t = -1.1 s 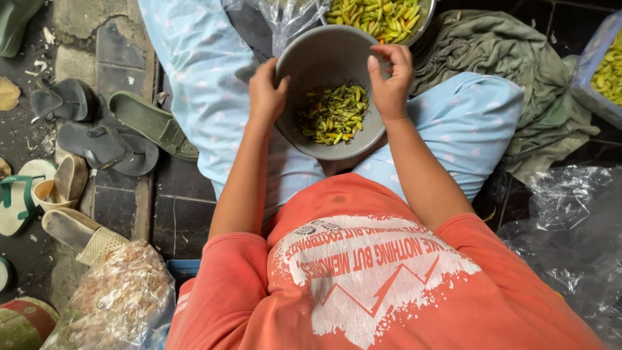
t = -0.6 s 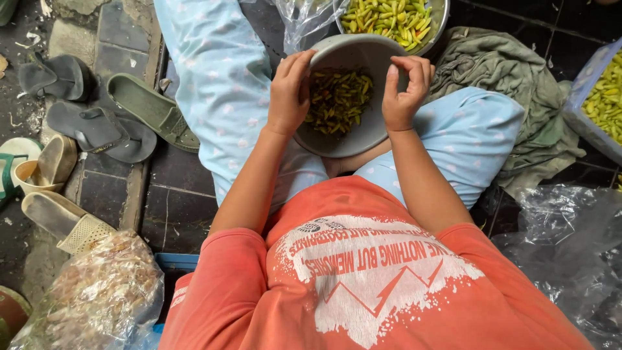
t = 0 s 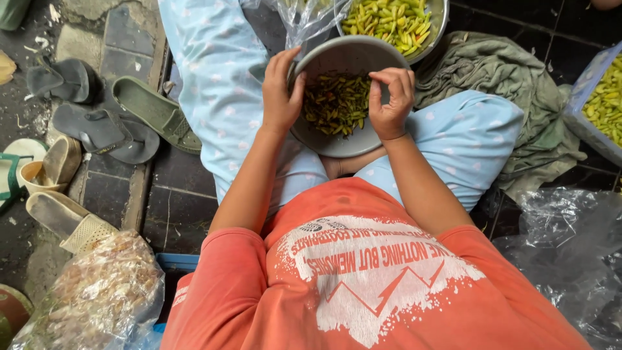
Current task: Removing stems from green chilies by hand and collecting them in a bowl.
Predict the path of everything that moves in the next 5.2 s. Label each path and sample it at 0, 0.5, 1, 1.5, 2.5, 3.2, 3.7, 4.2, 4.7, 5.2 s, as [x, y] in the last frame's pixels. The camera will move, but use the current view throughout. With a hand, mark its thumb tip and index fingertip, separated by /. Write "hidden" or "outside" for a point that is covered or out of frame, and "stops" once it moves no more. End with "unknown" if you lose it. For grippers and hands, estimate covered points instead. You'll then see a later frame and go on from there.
small green chili: hidden hidden hidden hidden hidden hidden [333, 105] [342, 116] hidden hidden
left hand: [301, 75]/[300, 51] [318, 93]/[326, 86] [338, 103]/[336, 91] [342, 106]/[340, 98] [325, 91]/[333, 98] [326, 92]/[332, 89] [331, 102]/[333, 101] [340, 114]/[344, 118] [326, 110]/[328, 111] [320, 104]/[322, 104]
right hand: [376, 80]/[370, 78] [322, 124]/[319, 116] [350, 96]/[346, 89] [341, 95]/[339, 94] [352, 113]/[351, 108] [341, 94]/[342, 107] [334, 109]/[338, 105] [340, 98]/[342, 105] [335, 95]/[333, 89] [335, 107]/[341, 106]

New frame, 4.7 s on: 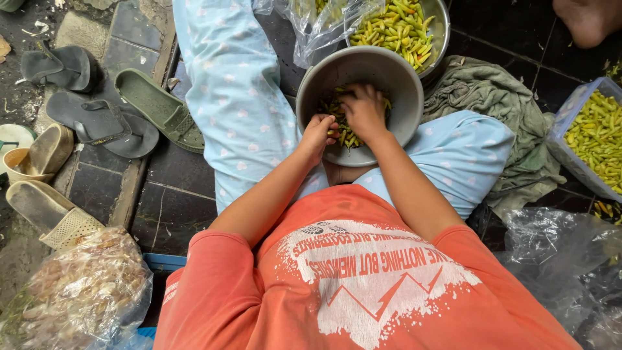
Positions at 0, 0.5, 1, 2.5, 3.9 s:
left hand: [332, 118]/[333, 118] [326, 111]/[327, 111] [325, 110]/[325, 105] [336, 107]/[342, 110] [348, 112]/[347, 116]
right hand: [343, 103]/[341, 97] [342, 115]/[347, 115] [341, 106]/[342, 103] [340, 116]/[338, 113] [356, 98]/[356, 106]

